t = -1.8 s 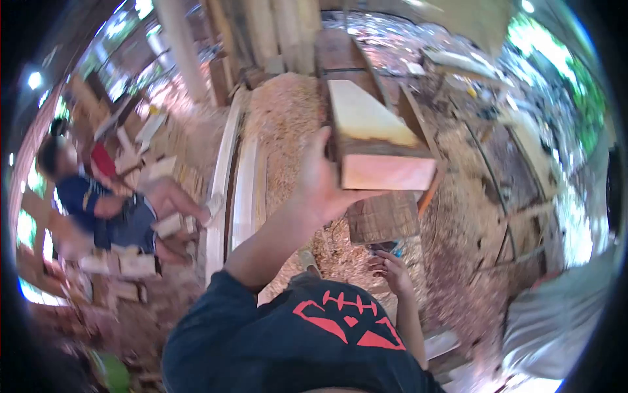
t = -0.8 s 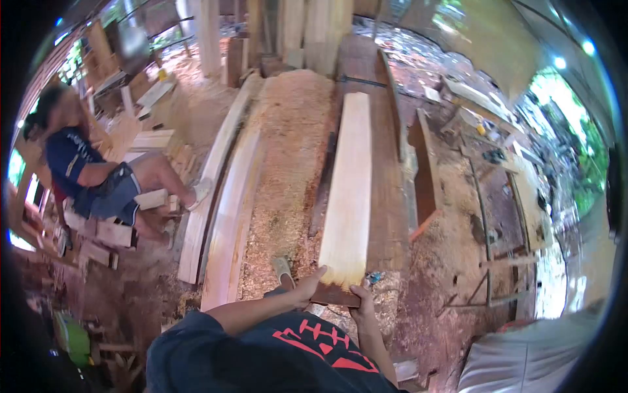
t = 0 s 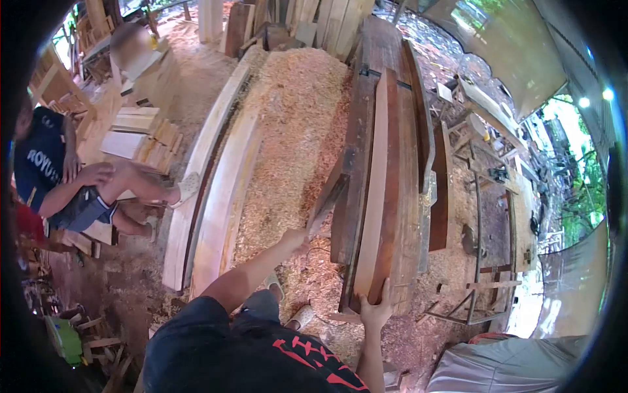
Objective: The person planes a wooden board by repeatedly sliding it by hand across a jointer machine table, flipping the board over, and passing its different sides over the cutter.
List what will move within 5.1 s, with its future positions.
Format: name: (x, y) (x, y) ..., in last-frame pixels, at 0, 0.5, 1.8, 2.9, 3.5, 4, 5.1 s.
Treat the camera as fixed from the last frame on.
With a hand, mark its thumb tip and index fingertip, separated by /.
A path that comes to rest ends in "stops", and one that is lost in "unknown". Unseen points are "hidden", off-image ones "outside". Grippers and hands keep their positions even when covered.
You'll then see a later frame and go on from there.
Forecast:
long squared wooden board: (380, 187) (388, 143) (380, 39) (389, 142) (388, 118) (380, 50) (381, 77)
left hand: (312, 229)/(309, 242) (352, 148)/(343, 147) (355, 157)/(348, 159) (354, 146)/(349, 151) (353, 145)/(346, 147) (354, 154)/(346, 155) (368, 144)/(359, 138)
right hand: (363, 296)/(390, 279) (381, 242)/(402, 221) (389, 56)/(397, 53) (369, 270)/(389, 253) (380, 204)/(397, 188) (386, 75)/(394, 68) (397, 134)/(407, 120)

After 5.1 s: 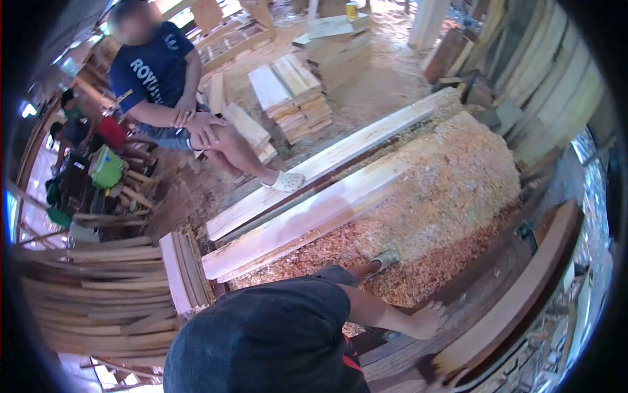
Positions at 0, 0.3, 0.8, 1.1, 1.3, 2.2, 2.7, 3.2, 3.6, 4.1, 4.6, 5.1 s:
long squared wooden board: (520, 295) (476, 345) (470, 368) (501, 348) (522, 328) (565, 254) (570, 217) (509, 309) (443, 367) (470, 369) (507, 343) (532, 315)
left hand: (440, 330)/(443, 314) outside/(419, 375) outside/(438, 378) (471, 386)/(476, 358) (507, 355)/(503, 340) (487, 283)/(481, 272) (489, 282)/(480, 274) (493, 307)/(486, 294) outside/(408, 378) (455, 392)/(461, 365) (503, 353)/(496, 344) (467, 296)/(456, 289)
right hand: (453, 369)/(476, 370) outside outside outside outside (559, 271)/(568, 268) (556, 241)/(564, 242) (413, 384)/(441, 385) outside outside outside (489, 358)/(507, 355)

